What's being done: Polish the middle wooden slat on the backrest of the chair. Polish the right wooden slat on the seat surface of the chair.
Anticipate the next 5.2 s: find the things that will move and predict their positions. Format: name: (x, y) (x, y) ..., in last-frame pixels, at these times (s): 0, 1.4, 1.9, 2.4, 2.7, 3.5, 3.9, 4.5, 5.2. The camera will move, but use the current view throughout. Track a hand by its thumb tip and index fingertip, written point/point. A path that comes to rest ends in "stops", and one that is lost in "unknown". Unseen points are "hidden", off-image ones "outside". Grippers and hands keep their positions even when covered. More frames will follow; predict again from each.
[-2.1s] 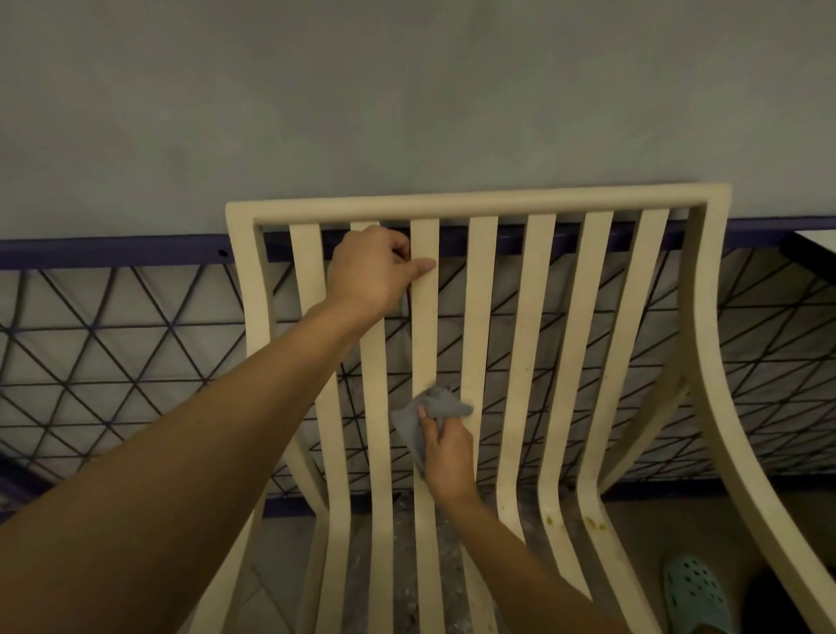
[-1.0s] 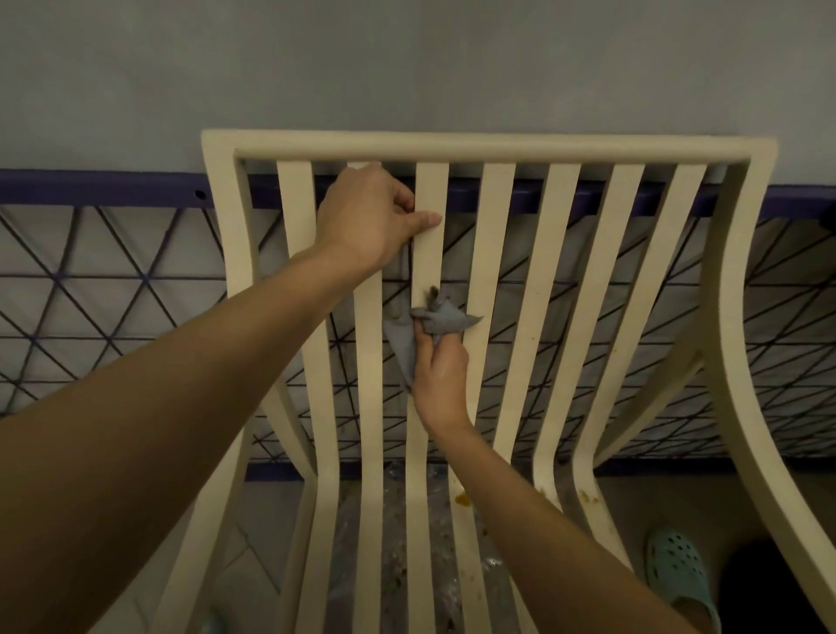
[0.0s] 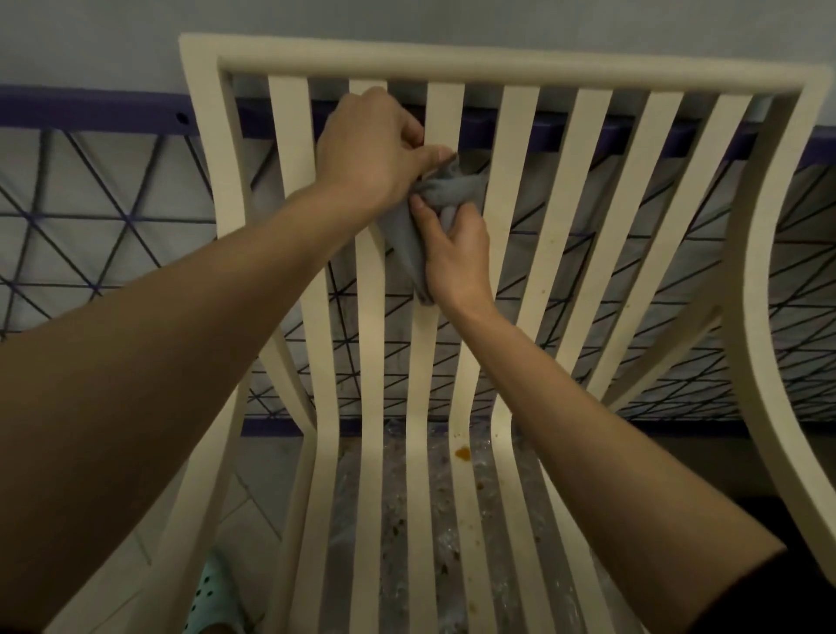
gray cleaning cloth: (428, 209) hidden outside outside outside outside (473, 630) (473, 555) outside
left hand: (454, 135)/(432, 149) (422, 411)/(421, 399) outside outside outside outside/(417, 613) stops

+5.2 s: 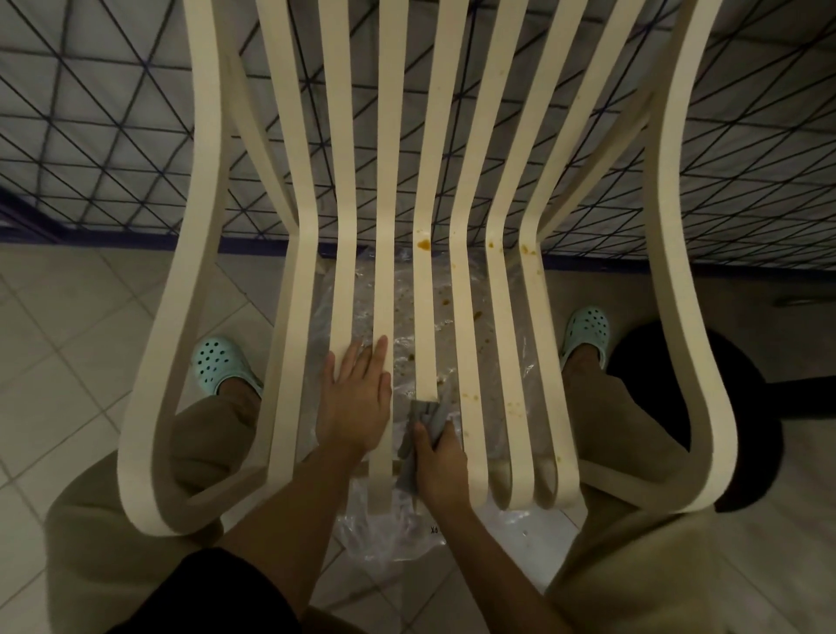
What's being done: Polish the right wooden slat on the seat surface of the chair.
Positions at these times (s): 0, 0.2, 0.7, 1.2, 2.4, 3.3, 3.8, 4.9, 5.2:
gray cleaning cloth: (427, 425) (424, 413) (420, 366) (421, 272) (426, 390) (427, 276) (429, 237) (425, 448) (431, 452)
left hand: (386, 372)/(379, 335) (385, 372)/(378, 337) (394, 312)/(390, 279) (384, 304)/(380, 277) (386, 303)/(381, 273) (386, 302)/(383, 277) (384, 303)/(382, 280) (385, 405)/(382, 369) (392, 442)/(389, 398)
right hand: (417, 422)/(421, 429) (418, 408)/(416, 420) (415, 356)/(416, 375) (418, 265)/(419, 276) (420, 388)/(419, 396) (419, 274)/(415, 295) (423, 235)/(421, 244) (414, 444)/(416, 458) (419, 463)/(419, 459)

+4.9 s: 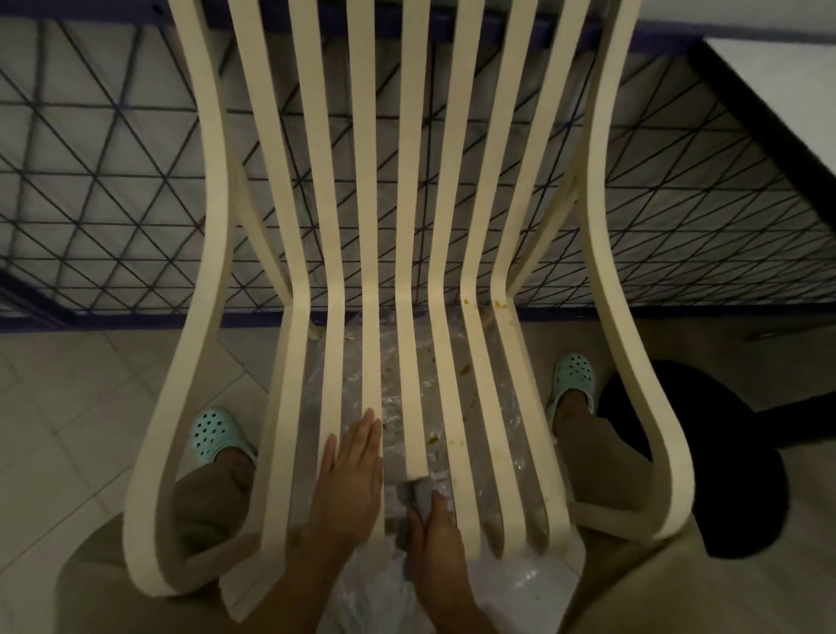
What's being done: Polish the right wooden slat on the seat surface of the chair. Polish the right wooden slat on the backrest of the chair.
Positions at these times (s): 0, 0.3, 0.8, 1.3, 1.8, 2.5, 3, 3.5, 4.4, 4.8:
gray cleaning cloth: (417, 499) (422, 502) (410, 388) (404, 295) (403, 282) (407, 138) (410, 66) (408, 159) (410, 20) (407, 132)
left hand: (375, 456)/(371, 423) (383, 492)/(379, 449) (381, 424)/(380, 389) (372, 341)/(379, 317) (374, 345)/(380, 338) (360, 208)/(361, 173) (361, 53)/(369, 57) (360, 65)/(376, 81) (359, 71)/(365, 80) (358, 72)/(372, 82)
right hand: (405, 494)/(409, 511) (411, 514)/(411, 510) (405, 389)/(404, 393) (394, 296)/(401, 296) (392, 267)/(400, 263) (399, 111)/(398, 111) (412, 30)/(404, 39) (407, 139)/(406, 169) (418, 22)/(404, 3) (417, 118)/(395, 119)

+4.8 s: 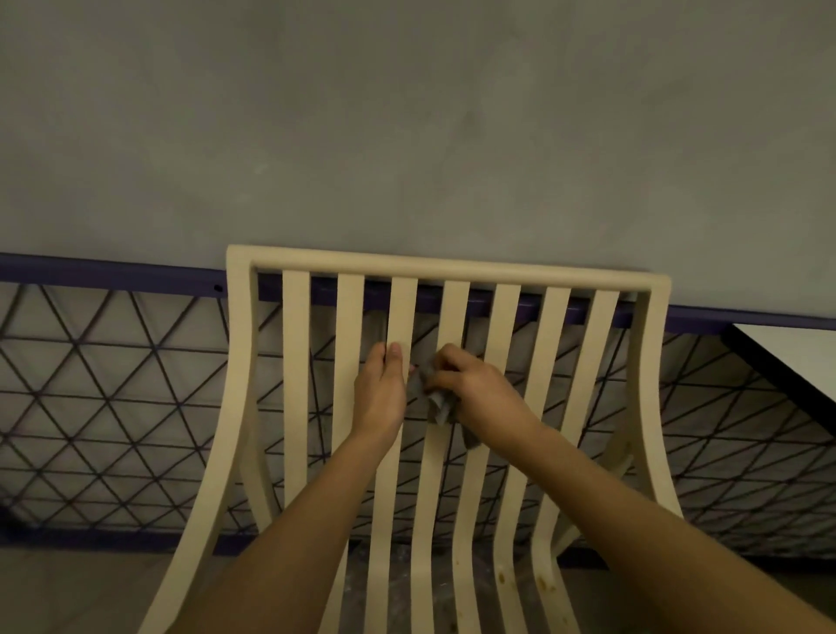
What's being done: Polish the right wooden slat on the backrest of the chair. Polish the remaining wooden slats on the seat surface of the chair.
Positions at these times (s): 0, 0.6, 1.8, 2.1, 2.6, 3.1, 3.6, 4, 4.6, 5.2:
gray cleaning cloth: (440, 399) (445, 376) (441, 455) (449, 589) outside outside outside outside outside outside
left hand: (394, 343)/(407, 347) (403, 342)/(410, 346) (394, 467)/(395, 456) (424, 606)/(421, 578) outside outside outside outside outside outside
right hand: (452, 387)/(428, 384) (459, 367)/(434, 364) (448, 436)/(442, 434) (456, 563)/(437, 547) outside outside outside outside outside outside

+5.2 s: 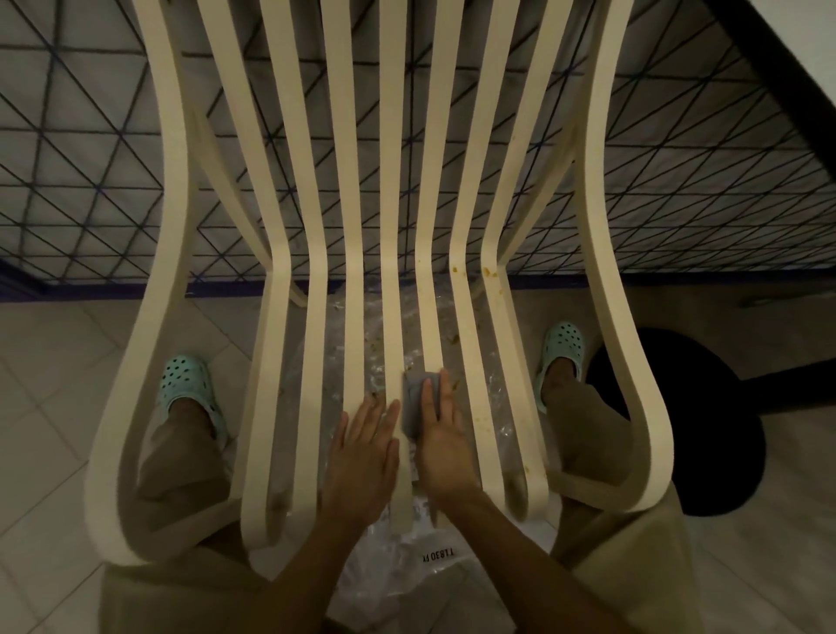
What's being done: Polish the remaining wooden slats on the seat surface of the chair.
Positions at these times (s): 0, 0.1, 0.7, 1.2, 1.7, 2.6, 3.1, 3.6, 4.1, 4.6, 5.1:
gray cleaning cloth: (422, 399) (421, 392) (419, 391) (417, 382) (429, 474) (425, 385) (421, 324) (419, 287) (418, 288) (418, 321) (424, 408)
left hand: (395, 439)/(390, 402) (393, 440)/(390, 402) (394, 439)/(390, 406) (394, 439)/(391, 401) (394, 439)/(389, 397) (406, 349)/(394, 316) (399, 328)/(389, 303) (403, 327)/(391, 300) (401, 330)/(390, 301) (400, 330)/(388, 304) (402, 393)/(398, 357)
right hand: (421, 435)/(432, 373) (412, 419)/(427, 368) (424, 362)/(422, 379) (425, 359)/(421, 374) (447, 449)/(436, 456) (430, 358)/(422, 380) (427, 298)/(422, 315) (419, 262)/(418, 276) (424, 261)/(419, 277) (424, 294)/(424, 311) (434, 386)/(433, 395)

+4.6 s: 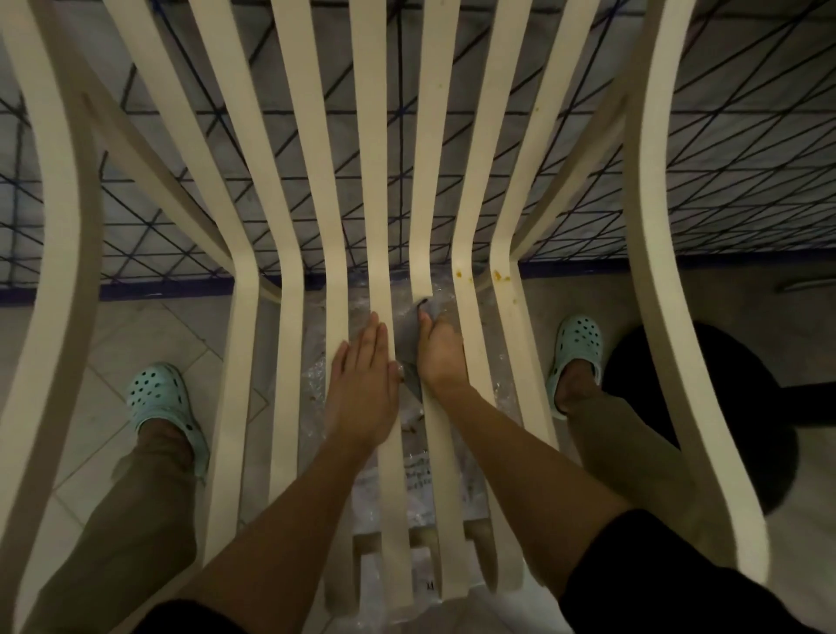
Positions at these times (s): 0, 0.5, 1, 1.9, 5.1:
gray cleaning cloth: (415, 340) (424, 454) (433, 531) (415, 329) (412, 299)
left hand: (393, 358)/(378, 323) (397, 438)/(391, 392) (406, 498)/(394, 429) (394, 362)/(383, 323) (378, 291)/(362, 261)
right hand: (422, 308)/(423, 325) (436, 430)/(435, 434) (446, 509)/(436, 524) (426, 295)/(419, 317) (414, 273)/(413, 281)

